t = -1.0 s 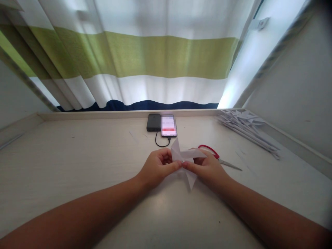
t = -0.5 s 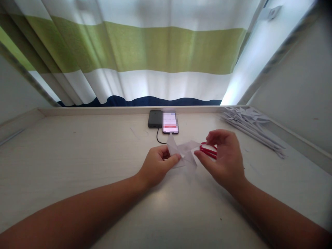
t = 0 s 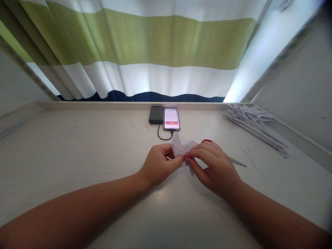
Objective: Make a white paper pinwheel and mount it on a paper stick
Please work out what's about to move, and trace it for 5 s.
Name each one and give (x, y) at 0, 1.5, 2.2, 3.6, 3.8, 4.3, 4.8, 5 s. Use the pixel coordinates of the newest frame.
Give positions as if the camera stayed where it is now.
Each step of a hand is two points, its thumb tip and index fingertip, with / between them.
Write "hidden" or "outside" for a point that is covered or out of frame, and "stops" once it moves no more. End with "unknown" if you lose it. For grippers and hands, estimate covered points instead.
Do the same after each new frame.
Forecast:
right hand: (190, 160)/(186, 158) (190, 163)/(188, 162) (191, 159)/(191, 159) (189, 165)/(190, 170) (189, 165)/(191, 171) (189, 163)/(187, 164) stops

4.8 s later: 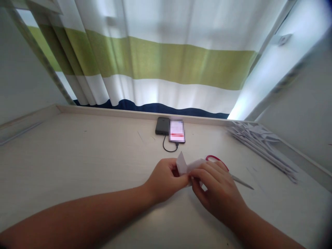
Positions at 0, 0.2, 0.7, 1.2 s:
left hand: (192, 178)/(192, 179) (191, 178)/(190, 179) (188, 165)/(194, 169) (189, 170)/(190, 169)
right hand: (195, 178)/(193, 180) (196, 177)/(193, 180) (201, 172)/(200, 174) (196, 172)/(196, 173)

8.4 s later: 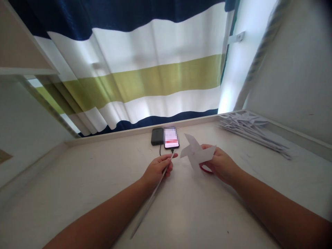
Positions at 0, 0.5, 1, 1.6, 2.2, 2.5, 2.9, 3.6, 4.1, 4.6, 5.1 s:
white paper pinwheel: (196, 153) (191, 158) (188, 161) (189, 162) (190, 164) (191, 164) (191, 164) (190, 162) (191, 162) (188, 161) (190, 159)
long rolled paper stick: (154, 194) (159, 196) (163, 196) (163, 197) (162, 197) (163, 198) (166, 196) (166, 198) (190, 201) (189, 201) (194, 201)
left hand: (173, 159)/(177, 157) (179, 170)/(181, 160) (182, 172)/(185, 161) (184, 177)/(185, 162) (183, 177)/(185, 163) (183, 175)/(185, 162) (184, 178)/(186, 163) (184, 175)/(187, 164) (184, 178)/(188, 165) (189, 183)/(189, 169) (196, 197)/(193, 191)
right hand: (197, 158)/(197, 156) (194, 161)/(195, 162) (193, 164)/(195, 166) (194, 166)/(195, 168) (194, 169)/(194, 172) (194, 169)/(195, 172) (193, 168)/(197, 172) (192, 167)/(195, 170) (193, 165)/(195, 169) (193, 163)/(196, 168) (195, 160)/(198, 164)

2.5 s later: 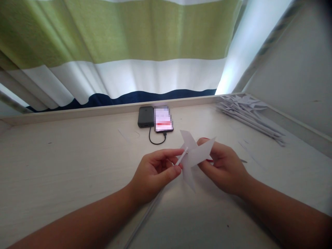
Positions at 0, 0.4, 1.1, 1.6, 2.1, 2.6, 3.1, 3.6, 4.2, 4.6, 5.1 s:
white paper pinwheel: (192, 154) (191, 154) (190, 151) (192, 151) (188, 150) (190, 147) (193, 147) (188, 140) (197, 134) (196, 137) (200, 145)
long rolled paper stick: (154, 203) (159, 199) (158, 201) (189, 200) (188, 200) (193, 200) (188, 199) (183, 194) (171, 183) (176, 182) (177, 180)
left hand: (182, 170)/(184, 152) (185, 173)/(185, 153) (183, 169)/(187, 154) (183, 172)/(188, 155) (190, 179)/(187, 159) (197, 195)/(192, 185) (193, 193)/(191, 183) (188, 185)/(188, 175) (168, 190)/(179, 190) (166, 201)/(173, 206) (171, 197)/(176, 192)
right hand: (196, 160)/(198, 165) (194, 159)/(200, 164) (193, 158)/(196, 161) (194, 155)/(197, 160) (194, 153)/(198, 159) (196, 148)/(199, 153) (207, 160)/(191, 145) (203, 154)/(194, 162) (214, 163)/(207, 175) (210, 161)/(204, 173) (211, 177)/(220, 180)

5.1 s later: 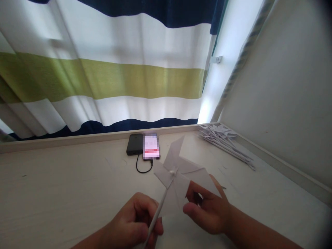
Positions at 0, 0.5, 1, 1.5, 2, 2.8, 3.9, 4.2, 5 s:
white paper pinwheel: (179, 174) (176, 166) (183, 167) (184, 168) (186, 168) (176, 162) (168, 161) (172, 167) (175, 168)
long rolled paper stick: (158, 212) (158, 220) (162, 227) (162, 227) (163, 225) (161, 222) (158, 206) (161, 207) (159, 215)
left hand: (150, 233)/(156, 227) (165, 218)/(165, 211) (169, 225)/(168, 216) (169, 226)/(168, 218) (168, 227)/(168, 219) (165, 223)/(167, 214) (153, 223)/(159, 216) (153, 233)/(160, 226) (153, 234)/(163, 227)
right hand: (185, 206)/(194, 209) (190, 173)/(195, 166) (187, 176)/(186, 177) (187, 177)/(191, 181) (187, 180)/(190, 179) (197, 173)/(193, 165) (200, 167)/(196, 165) (200, 168)/(195, 165) (198, 171)/(194, 167)

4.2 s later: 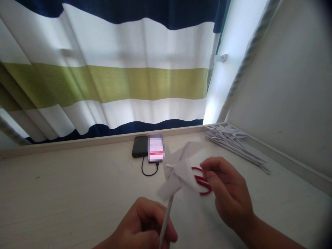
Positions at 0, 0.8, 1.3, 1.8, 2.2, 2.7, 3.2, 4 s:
white paper pinwheel: (178, 170) (181, 172) (181, 169) (183, 172) (187, 173) (183, 170) (190, 172) (191, 176)
long rolled paper stick: (168, 213) (166, 222) (165, 222) (167, 222) (168, 227) (167, 233) (170, 235) (173, 239)
left hand: (160, 242)/(167, 234) (160, 243)/(171, 235) (159, 239)/(169, 235) (160, 242)/(171, 237) (170, 232)/(178, 230) (171, 222)/(180, 220) (176, 226)/(182, 223) (180, 232)/(188, 230)
right hand: (208, 172)/(203, 169) (206, 174)/(202, 171) (201, 176)/(200, 174) (198, 180)/(199, 178) (190, 185)/(193, 185) (190, 177)/(192, 175) (193, 179)/(193, 178) (191, 180)/(195, 185)

